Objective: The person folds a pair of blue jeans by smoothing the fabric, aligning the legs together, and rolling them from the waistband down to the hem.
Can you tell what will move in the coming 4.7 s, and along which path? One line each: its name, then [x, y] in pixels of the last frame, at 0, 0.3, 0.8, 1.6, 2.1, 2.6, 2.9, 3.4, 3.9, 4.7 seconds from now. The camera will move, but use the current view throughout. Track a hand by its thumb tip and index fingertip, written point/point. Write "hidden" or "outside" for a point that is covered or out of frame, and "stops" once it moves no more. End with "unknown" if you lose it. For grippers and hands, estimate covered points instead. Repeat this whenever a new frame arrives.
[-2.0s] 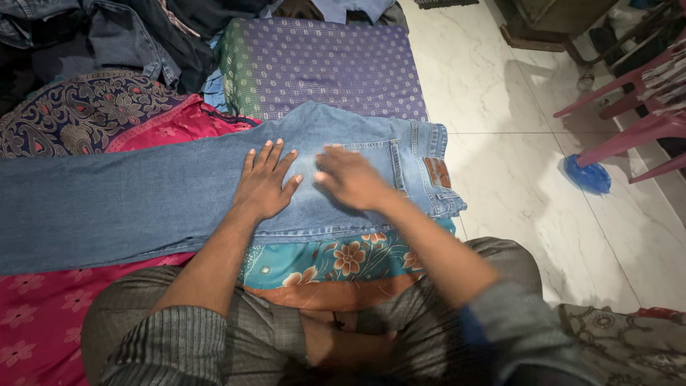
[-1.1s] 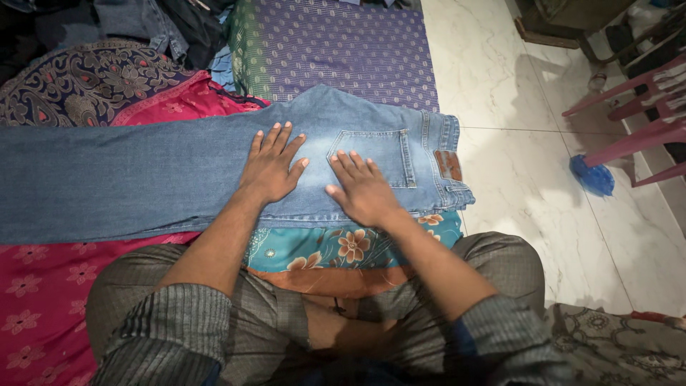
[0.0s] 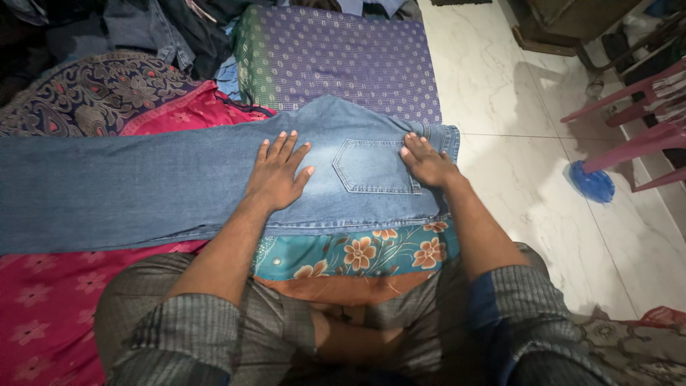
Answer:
left hand: [311, 168]/[306, 143] [306, 169]/[302, 143] [306, 168]/[300, 142] [307, 169]/[300, 143] [306, 169]/[300, 143] [305, 170]/[299, 143] [303, 173]/[297, 146] [296, 182]/[293, 153] [76, 197]/[57, 155] [149, 178]/[134, 137]
right hand: [403, 151]/[407, 134] [320, 165]/[321, 143] [455, 161]/[468, 163] [445, 145]/[452, 147] [460, 136]/[462, 133] [363, 195]/[368, 163] [432, 188]/[439, 162] [326, 208]/[327, 176] [362, 193]/[368, 161] [364, 192]/[372, 162]

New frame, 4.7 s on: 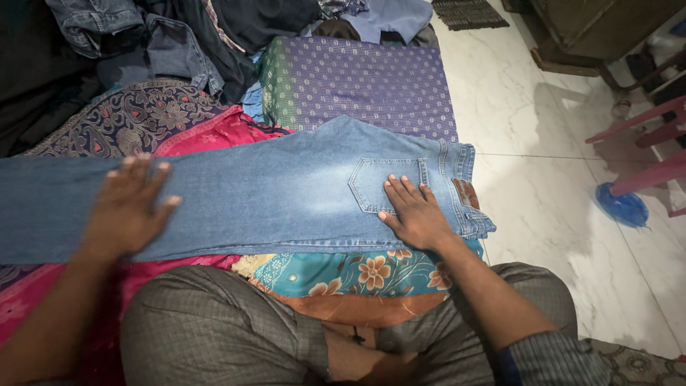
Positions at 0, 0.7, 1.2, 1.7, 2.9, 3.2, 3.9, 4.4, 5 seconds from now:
left hand: [178, 200]/[166, 162] [70, 209]/[28, 179] [136, 199]/[112, 160] unknown
right hand: [381, 214]/[388, 183] [381, 213]/[388, 182] [379, 212]/[387, 181] [379, 213]/[386, 181] [382, 237]/[382, 201] [411, 259]/[406, 231] [352, 210]/[354, 208] [392, 182]/[408, 159] [351, 181]/[362, 153]

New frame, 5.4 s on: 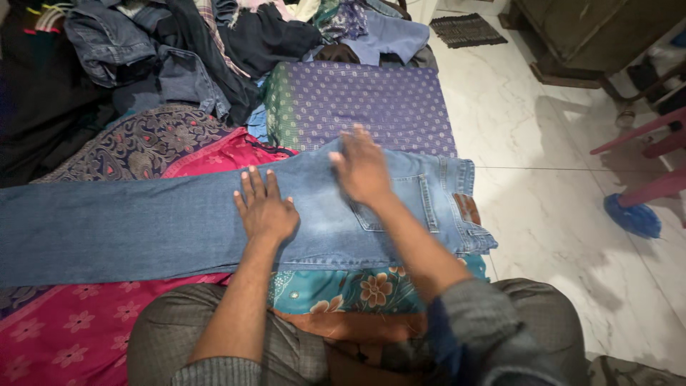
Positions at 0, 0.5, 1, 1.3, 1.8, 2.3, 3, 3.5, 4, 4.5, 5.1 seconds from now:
blue jeans: [260, 217] [260, 217] [260, 217] [260, 217] [271, 217] [278, 221] [278, 222] [281, 221] [283, 217] stops
left hand: [290, 199]/[266, 171] [288, 203]/[266, 172] [287, 205]/[264, 173] [287, 203]/[265, 172] [294, 208]/[272, 179] [340, 216]/[333, 193] [423, 275]/[411, 240] [449, 261]/[443, 220] [441, 267]/[447, 228] [447, 265]/[445, 232] [447, 266]/[439, 236]
right hand: [337, 157]/[347, 138] [397, 168]/[408, 142] [335, 188]/[343, 156] [439, 177]/[451, 170] [474, 213]/[469, 228] [489, 215]/[479, 219] [525, 204]/[469, 192] [488, 191]/[472, 182] [487, 179]/[460, 171] [471, 177]/[461, 158] [450, 165]/[457, 155]

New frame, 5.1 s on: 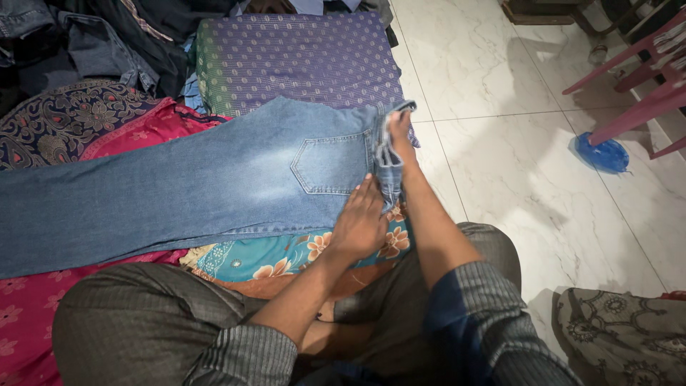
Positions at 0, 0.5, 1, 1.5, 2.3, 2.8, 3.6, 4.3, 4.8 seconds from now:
blue jeans: [220, 183] [221, 180] [233, 175] [230, 174] [232, 178] [238, 180] [242, 176] stops
left hand: [385, 214]/[377, 187] [388, 202]/[383, 174] [416, 143]/[384, 121] [380, 164]/[366, 141] [377, 168]/[378, 133] [388, 161]/[407, 135] [388, 161]/[395, 160] [377, 162]/[391, 155] [364, 162]/[374, 157]
right hand: [391, 116]/[402, 107] [414, 104]/[410, 129] [431, 95]/[401, 89] [425, 139]/[407, 128] [409, 175]/[414, 150] [418, 149]/[415, 158] [426, 155]/[425, 158] [425, 131]/[406, 144] [420, 148]/[402, 141]

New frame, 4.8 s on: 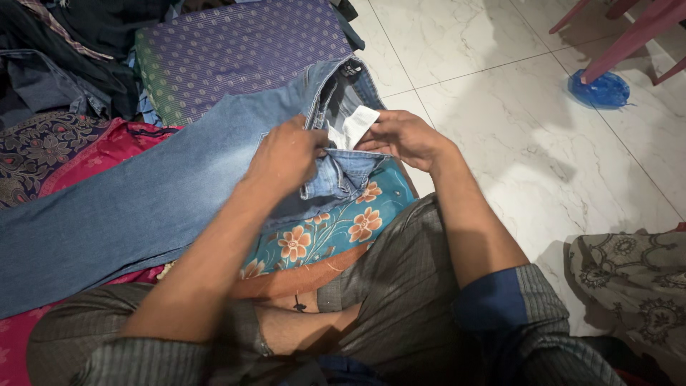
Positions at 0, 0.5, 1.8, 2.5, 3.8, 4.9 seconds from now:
blue jeans: [202, 188] [197, 186] [194, 187] [194, 188] [207, 184] [219, 175]
left hand: [315, 153]/[326, 145] [306, 154]/[321, 146] [324, 142]/[330, 130] [320, 135]/[328, 113] [331, 119]/[340, 99] [360, 121]/[354, 98]
right hand: [374, 124]/[357, 121] [393, 95]/[384, 87] [345, 115]/[340, 137] [345, 135]/[365, 126] [352, 111]/[364, 108] [356, 102]/[350, 101]

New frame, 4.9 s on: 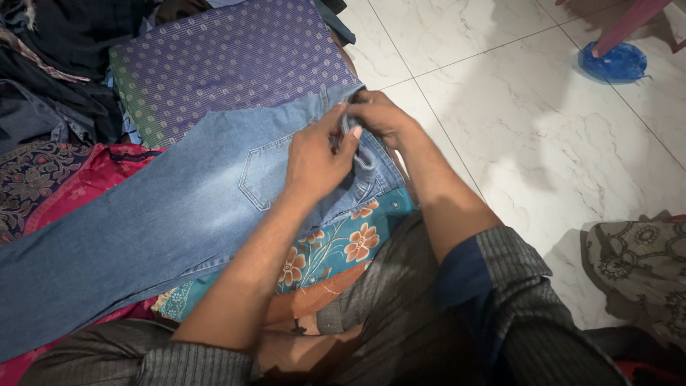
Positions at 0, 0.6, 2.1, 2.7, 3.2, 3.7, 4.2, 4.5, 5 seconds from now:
blue jeans: [202, 212] [197, 213] [191, 221] [183, 223] [182, 229] [182, 231] [170, 234] stops
left hand: [348, 134]/[339, 109] [187, 196]/[160, 177] [192, 212]/[155, 193] [267, 199]/[243, 173] [279, 209]/[257, 182] [282, 212]/[259, 184] [283, 211]/[270, 184] [294, 199]/[276, 174] [316, 167]/[315, 148]
right hand: [344, 109]/[339, 108] [355, 114]/[352, 117] [345, 135]/[345, 115] [294, 151]/[299, 112] [358, 133]/[379, 133] [382, 100]/[363, 123] [376, 75]/[327, 93] [366, 72]/[318, 84] [318, 80]/[303, 62]

